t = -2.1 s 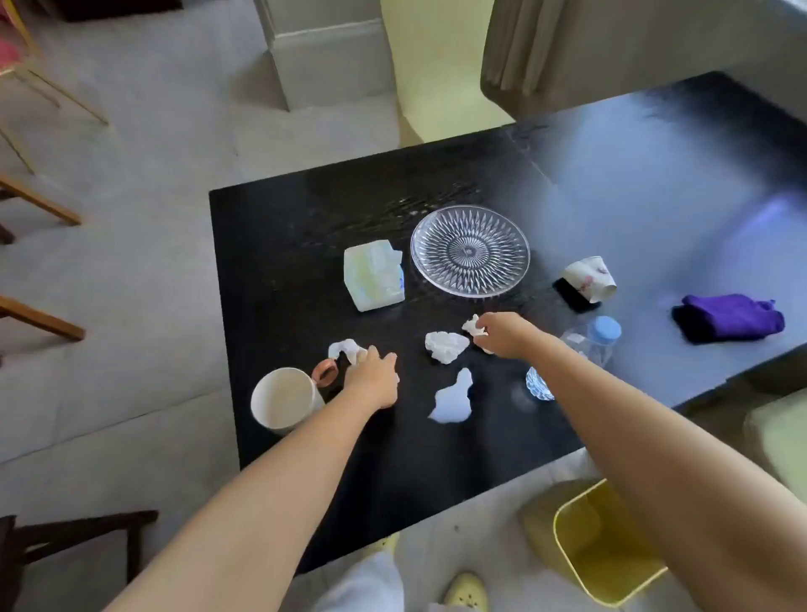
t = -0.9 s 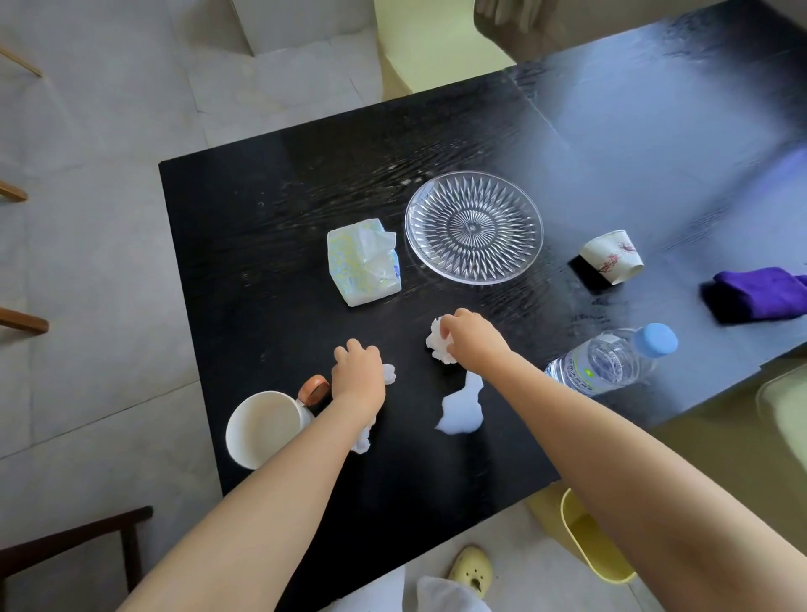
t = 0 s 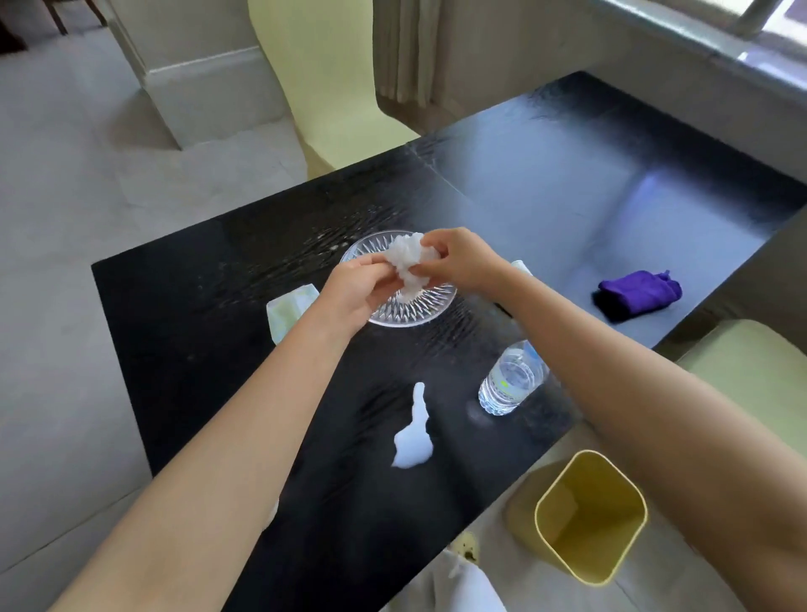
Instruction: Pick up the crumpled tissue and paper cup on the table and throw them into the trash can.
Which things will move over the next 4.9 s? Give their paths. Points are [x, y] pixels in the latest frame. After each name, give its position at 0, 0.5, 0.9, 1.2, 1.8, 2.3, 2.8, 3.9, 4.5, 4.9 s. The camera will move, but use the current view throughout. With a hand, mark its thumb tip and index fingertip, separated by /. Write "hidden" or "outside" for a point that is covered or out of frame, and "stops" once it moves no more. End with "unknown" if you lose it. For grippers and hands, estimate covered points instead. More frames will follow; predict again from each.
crumpled white tissue: [409, 256] [559, 210] [602, 243] [602, 256] [636, 207] [706, 231] hidden hidden hidden hidden
patterned paper cup: [520, 268] [520, 268] [522, 281] [528, 286] [585, 256] [653, 261] [748, 350] [615, 498] [560, 509] [540, 521]
left hand: [396, 271]/[404, 259] [512, 240]/[511, 231] [539, 274]/[489, 274] [545, 282]/[504, 270] [599, 269]/[593, 237] [672, 292]/[681, 236] [780, 400]/[802, 340] [607, 407]/[595, 372] [597, 404]/[589, 374] [595, 403]/[588, 374]
right hand: [410, 268]/[430, 257] [566, 219]/[585, 213] [608, 250]/[626, 243] [608, 262]/[633, 253] [636, 221]/[668, 216] [710, 251]/[716, 260] outside [652, 508]/[665, 481] [579, 506]/[597, 498] [575, 506]/[589, 491]

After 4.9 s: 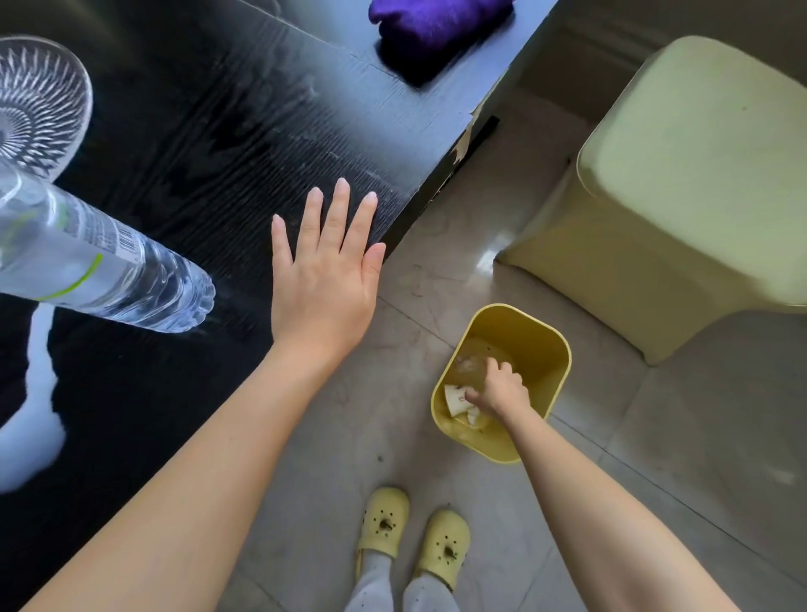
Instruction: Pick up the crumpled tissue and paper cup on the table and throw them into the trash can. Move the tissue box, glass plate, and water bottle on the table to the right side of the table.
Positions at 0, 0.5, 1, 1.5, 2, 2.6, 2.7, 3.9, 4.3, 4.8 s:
clear glass plate: [18, 124] [18, 124] [18, 124] [18, 124] [18, 124] [4, 144] [22, 151] outside outside outside
left hand: [374, 246]/[361, 196] [379, 259]/[362, 193] [296, 115]/[297, 137] unknown
right hand: [464, 389]/[486, 361] [480, 374]/[491, 353] [427, 193]/[439, 190] unknown

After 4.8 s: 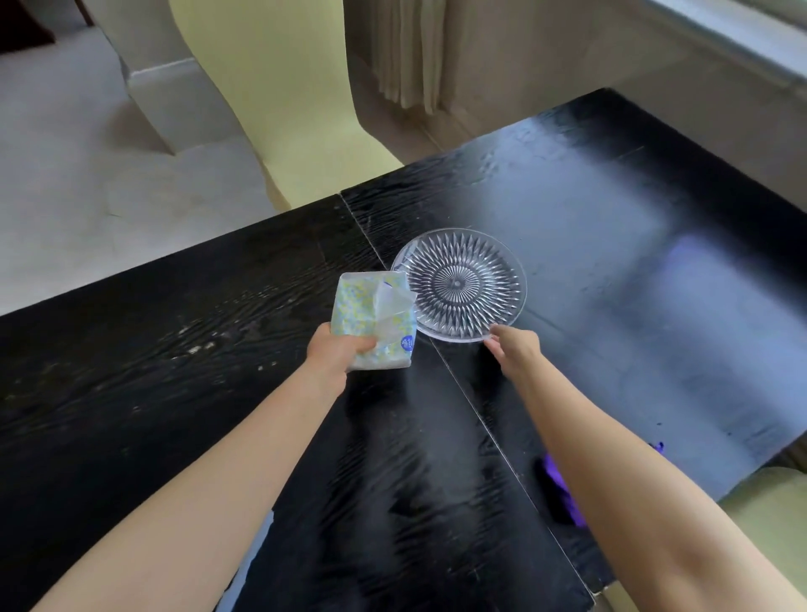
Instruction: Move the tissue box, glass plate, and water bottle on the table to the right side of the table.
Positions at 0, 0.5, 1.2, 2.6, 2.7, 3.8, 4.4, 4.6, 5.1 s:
pale green tissue pack: [375, 319] [419, 322] [393, 390] [548, 358] [547, 348] [563, 346] stops
water bottle with blue cap: outside outside outside [412, 431] [421, 420] [505, 353] stops
left hand: [379, 341]/[359, 326] [424, 348]/[406, 328] [282, 598]/[340, 535] [432, 458]/[420, 400] [445, 444]/[429, 389] [456, 513]/[432, 430] [435, 524]/[422, 449] [396, 536]/[397, 472] outside/[177, 599]
right hand: [488, 331]/[489, 331] [422, 353]/[416, 344] [400, 428]/[393, 413] [541, 370]/[546, 368] [538, 362]/[544, 359] [487, 383]/[514, 348] [447, 477]/[470, 433] [426, 508]/[449, 460] outside/[233, 564]

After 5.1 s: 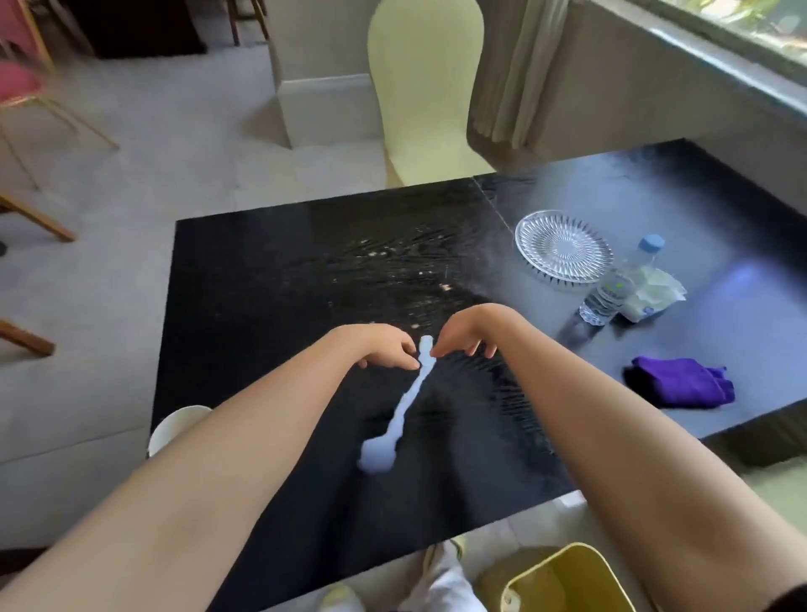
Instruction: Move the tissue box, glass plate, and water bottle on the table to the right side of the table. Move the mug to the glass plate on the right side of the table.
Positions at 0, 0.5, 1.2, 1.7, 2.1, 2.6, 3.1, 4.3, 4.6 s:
cream mug with brown handle: [178, 428] [178, 428] [217, 432] [301, 345] [469, 287] [609, 219] [620, 196] [578, 239] [577, 240]
left hand: [416, 363]/[416, 351] [192, 413]/[183, 364] [215, 463]/[181, 407] [307, 373]/[282, 307] [487, 307]/[466, 241] [639, 226]/[612, 169] [640, 201]/[616, 160] [597, 246]/[569, 205] [563, 276]/[563, 268]
right hand: [430, 355]/[445, 345] [219, 416]/[241, 389] [240, 421]/[257, 422] [332, 339]/[340, 345] [513, 285]/[513, 294] [660, 213]/[655, 223] [686, 194]/[678, 196] [629, 324]/[634, 293] [665, 347]/[670, 319]

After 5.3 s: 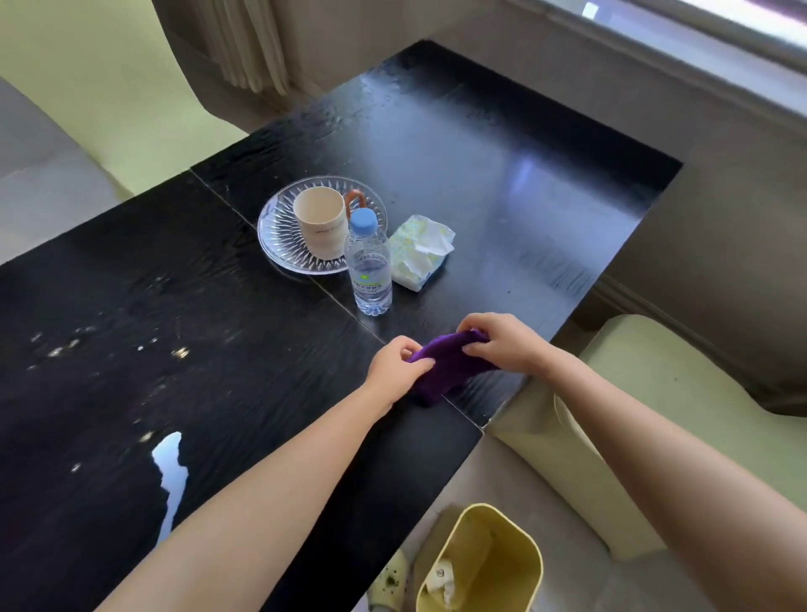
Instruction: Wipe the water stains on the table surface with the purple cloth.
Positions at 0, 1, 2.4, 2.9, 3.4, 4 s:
purple cloth: [448, 362] outside [135, 375] [182, 388] [182, 405] [154, 458]
left hand: [434, 363]/[425, 356] outside [112, 417]/[130, 402] outside outside outside
right hand: [466, 347]/[458, 337] outside [196, 379]/[185, 375] [138, 423]/[150, 366] [160, 403]/[169, 396] [132, 504]/[138, 448]

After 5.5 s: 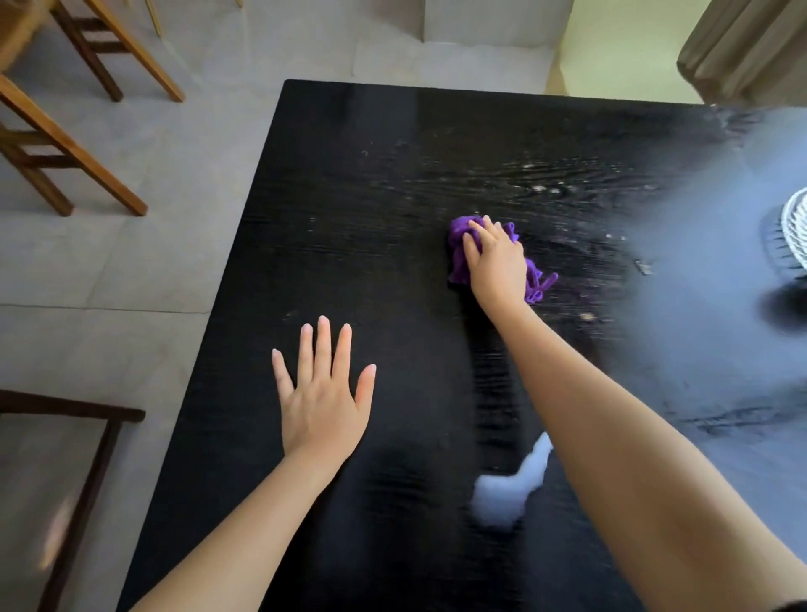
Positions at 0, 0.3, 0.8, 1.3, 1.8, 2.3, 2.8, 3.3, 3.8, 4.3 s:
purple cloth: [492, 257] [403, 255] [365, 335] [616, 378] [573, 448] [482, 607] [550, 532] [500, 597] outside [320, 467]
left hand: [367, 365]/[337, 329] [331, 421]/[310, 374] [341, 513]/[302, 452] [351, 518]/[304, 448] [311, 563]/[287, 487] [308, 572]/[292, 486] [309, 568]/[291, 487] [272, 576]/[261, 495] [273, 573]/[263, 495] outside/[217, 530]
right hand: [470, 236]/[471, 224] [374, 238]/[375, 225] [340, 357]/[326, 335] [595, 376]/[582, 350] [550, 421]/[544, 404] outside/[444, 564] [517, 504]/[535, 469] [460, 593]/[472, 539] [515, 594]/[536, 549] [271, 471]/[285, 424]

